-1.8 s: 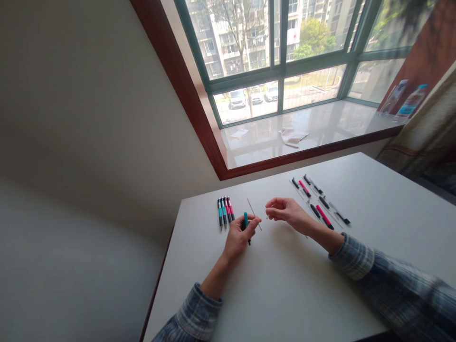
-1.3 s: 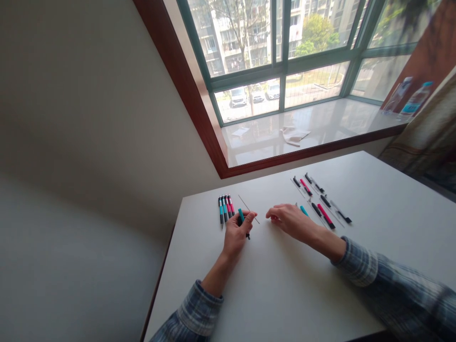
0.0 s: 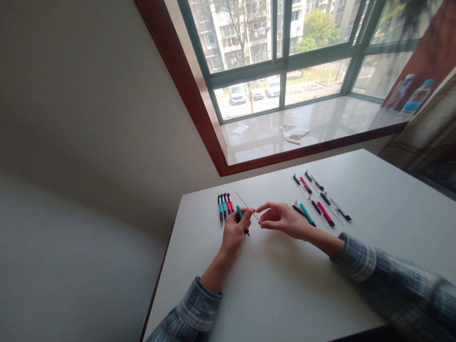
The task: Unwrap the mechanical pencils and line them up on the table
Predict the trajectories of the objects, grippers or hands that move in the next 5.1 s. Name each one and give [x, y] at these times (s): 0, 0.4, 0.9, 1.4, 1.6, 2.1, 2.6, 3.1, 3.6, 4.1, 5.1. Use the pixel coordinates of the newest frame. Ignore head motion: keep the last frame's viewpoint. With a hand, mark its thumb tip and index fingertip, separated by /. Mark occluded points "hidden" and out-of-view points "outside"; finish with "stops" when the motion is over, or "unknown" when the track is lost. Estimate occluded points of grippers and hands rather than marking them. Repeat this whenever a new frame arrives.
teal pencil barrel with black clip: [241, 217] [242, 217] [247, 219] [248, 219] [247, 220] [239, 217] [237, 217] [249, 222] [249, 220] [256, 222] [265, 225]
thin refill tube: [248, 208] [249, 208] [255, 209] [258, 207] [260, 205] [256, 209] [255, 211] [267, 211] [266, 210] [273, 203] [270, 208]
left hand: [253, 210]/[254, 212] [254, 210]/[255, 213] [261, 214]/[261, 220] [262, 216]/[262, 214] [261, 215]/[260, 214] [250, 208]/[248, 209] [249, 208]/[245, 209] [266, 221]/[263, 222] [266, 218]/[264, 221] [264, 222]/[271, 218] [272, 225]/[276, 239]
right hand: [261, 226]/[256, 214] [261, 227]/[257, 216] [261, 223]/[256, 213] [264, 218]/[258, 212] [264, 217]/[259, 212] [267, 216]/[261, 213] [268, 215]/[262, 205] [273, 203]/[270, 189] [268, 208]/[268, 203] [277, 197]/[275, 193] [271, 207]/[270, 205]

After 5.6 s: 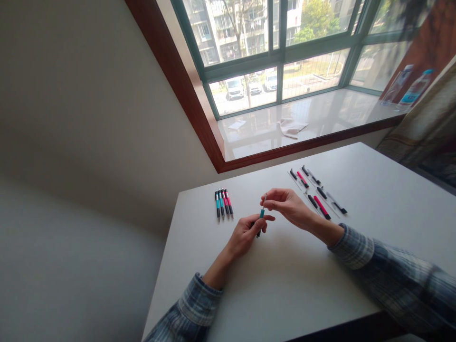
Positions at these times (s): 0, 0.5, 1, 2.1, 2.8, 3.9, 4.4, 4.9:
teal pencil barrel with black clip: [261, 219] [260, 219] [261, 219] [255, 210] [255, 218] [243, 204] [251, 208] [255, 211]
thin refill tube: [264, 202] [265, 202] [264, 202] [263, 193] [270, 196] [241, 189] [255, 191] [261, 195]
black pencil grip with tip: hidden hidden hidden hidden hidden [271, 196] [269, 192] [273, 182]
left hand: [266, 218]/[273, 228] [266, 219]/[274, 225] [266, 218]/[275, 222] [265, 212]/[267, 215] [265, 216]/[271, 216] [244, 204]/[247, 208] [253, 210]/[253, 207] [258, 213]/[257, 211]
right hand: [264, 206]/[264, 204] [264, 206]/[264, 203] [264, 207]/[264, 206] [259, 214]/[257, 214] [258, 218]/[251, 217] [270, 190]/[269, 193] [271, 188]/[266, 190] [276, 183]/[276, 178]

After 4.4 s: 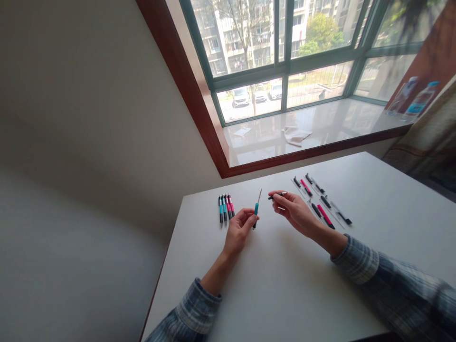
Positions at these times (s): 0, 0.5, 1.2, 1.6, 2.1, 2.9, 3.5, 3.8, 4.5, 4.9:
thin refill tube: [259, 198] [266, 201] [269, 203] [270, 203] [269, 205] hidden hidden hidden hidden hidden
black pencil grip with tip: [274, 199] [278, 189] [280, 188] [279, 189] [277, 192] [270, 202] stops
left hand: [258, 216]/[257, 213] [262, 220]/[261, 217] [264, 221]/[263, 218] stops
right hand: [275, 195]/[271, 196] [281, 190]/[280, 185] [282, 188]/[277, 178] [281, 189]/[275, 180] [279, 192]/[273, 183] [271, 203]/[264, 196] [268, 205]/[270, 206] [270, 204]/[265, 201] [269, 206]/[271, 205] [269, 207]/[267, 206]

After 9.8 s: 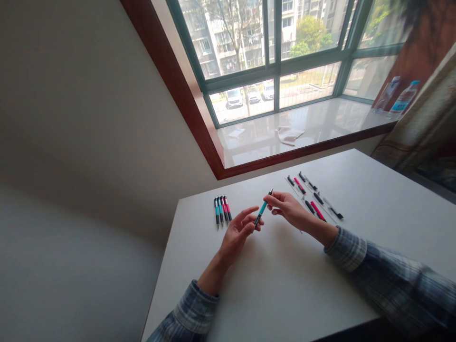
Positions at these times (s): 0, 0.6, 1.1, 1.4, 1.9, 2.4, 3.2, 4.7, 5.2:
teal pencil barrel with black clip: [261, 213] [258, 213] [247, 209] [245, 217] [245, 199] [225, 202] stops
black pencil grip with tip: [269, 196] [268, 200] [267, 204] [267, 222] [254, 212] hidden hidden [231, 215] [230, 217]
left hand: [254, 225]/[259, 210] [250, 226]/[255, 216] [230, 209]/[239, 208] [227, 207]/[236, 208] [264, 238]/[255, 254] [266, 259]/[261, 265] [272, 264]/[269, 264] [275, 265]/[277, 263] [274, 265]/[276, 264]
right hand: [265, 198]/[267, 206] [266, 198]/[269, 207] [270, 192]/[263, 202] [264, 217]/[261, 218] [251, 211]/[252, 211] [231, 212]/[230, 212] [232, 214]/[230, 214] stops

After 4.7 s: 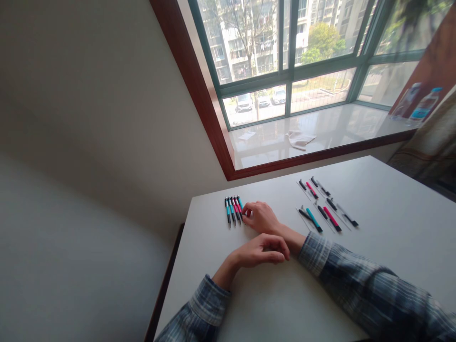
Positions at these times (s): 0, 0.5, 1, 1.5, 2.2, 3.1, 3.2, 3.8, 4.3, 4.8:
teal pencil barrel with black clip: [313, 219] [313, 219] [313, 219] [313, 219] [307, 218] [282, 226] [281, 227] [270, 223] stops
left hand: [289, 262]/[290, 262] [289, 262]/[289, 263] [282, 260]/[282, 260] [281, 257]/[281, 258] [279, 253]/[280, 255] [282, 231]/[280, 227] [281, 230]/[279, 227] [273, 226]/[271, 226] [269, 225]/[268, 215] [268, 226]/[269, 218]
right hand: [246, 216]/[244, 216] [247, 216]/[244, 217] [274, 203]/[270, 203] [314, 224]/[299, 197] [316, 232]/[296, 204] [283, 243]/[269, 220] [284, 246]/[271, 217] [297, 206]/[297, 204] [298, 202]/[300, 204] [297, 201]/[299, 203]

